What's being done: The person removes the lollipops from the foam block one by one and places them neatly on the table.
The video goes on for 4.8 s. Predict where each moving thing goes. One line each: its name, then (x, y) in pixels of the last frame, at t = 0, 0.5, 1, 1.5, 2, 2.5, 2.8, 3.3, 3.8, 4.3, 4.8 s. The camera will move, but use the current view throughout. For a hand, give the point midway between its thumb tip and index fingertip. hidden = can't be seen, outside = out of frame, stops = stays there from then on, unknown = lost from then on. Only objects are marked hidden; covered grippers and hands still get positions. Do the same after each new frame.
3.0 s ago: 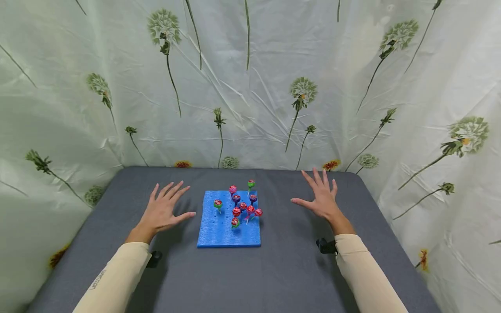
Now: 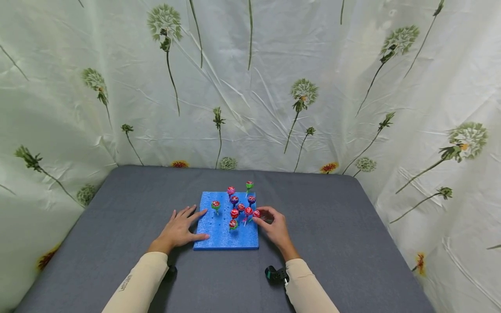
red lollipop with green stick: (257, 214) (257, 212) (260, 208) (264, 206) (267, 204) (269, 200) (267, 202) (266, 203) stops
right hand: (253, 216) (254, 213) (257, 208) (261, 206) (265, 203) (266, 200) (265, 200) stops

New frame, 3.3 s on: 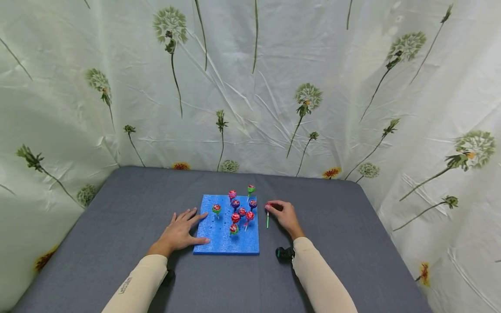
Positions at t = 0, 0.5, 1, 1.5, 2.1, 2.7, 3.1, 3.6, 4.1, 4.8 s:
pink lollipop: (250, 217) (250, 217) (250, 217) (250, 217) (250, 217) (250, 217) (250, 217) (251, 216) (256, 212) (268, 208)
right hand: (264, 206) (264, 208) (265, 207) (264, 207) (255, 215) (246, 217) (245, 217) (246, 216) (252, 211) (265, 208)

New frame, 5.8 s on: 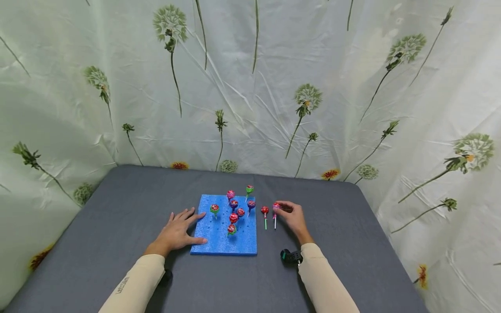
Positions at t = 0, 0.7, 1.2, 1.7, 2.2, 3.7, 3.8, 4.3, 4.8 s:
right hand: (273, 207) (272, 209) (270, 210) (271, 210) (271, 210) (246, 205) (246, 206) (247, 206) (251, 203)

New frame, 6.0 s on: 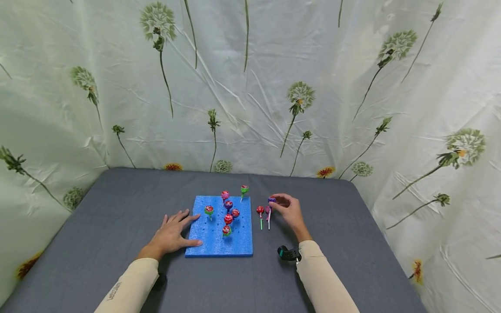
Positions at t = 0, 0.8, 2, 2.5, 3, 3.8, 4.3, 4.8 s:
purple lollipop: (272, 201) (280, 207) (277, 210) stops
right hand: (269, 201) (278, 205) (275, 209) (275, 210) (277, 207) (259, 206) (242, 211) (233, 215)

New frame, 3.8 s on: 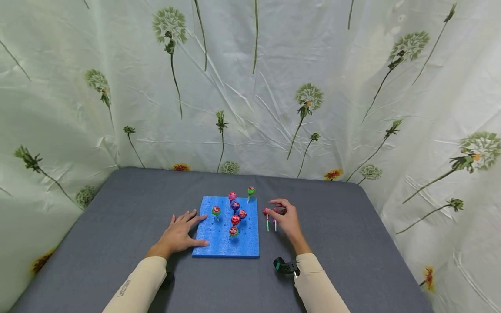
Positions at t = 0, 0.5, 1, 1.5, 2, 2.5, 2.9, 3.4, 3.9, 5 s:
purple lollipop with red top: (242, 215) (242, 215) (242, 215) (243, 214) (245, 214) (245, 213) (250, 210) (261, 210) (273, 211) (297, 212)
right hand: (266, 207) (249, 212) (239, 216) (238, 216) (239, 215) (240, 215) (246, 211) (257, 212) (271, 211) (295, 211)

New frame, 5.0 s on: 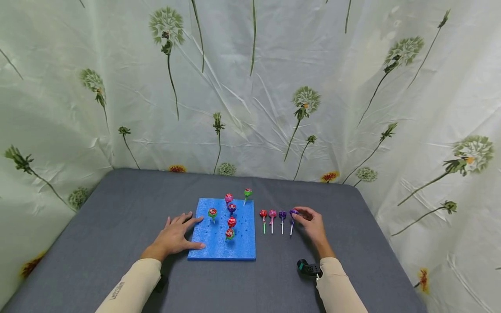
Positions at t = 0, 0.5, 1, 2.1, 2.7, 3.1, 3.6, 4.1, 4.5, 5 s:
right hand: (292, 213) (291, 214) (291, 215) (291, 216) (292, 216) (293, 217) (290, 215) (269, 217) (248, 223) (233, 224)

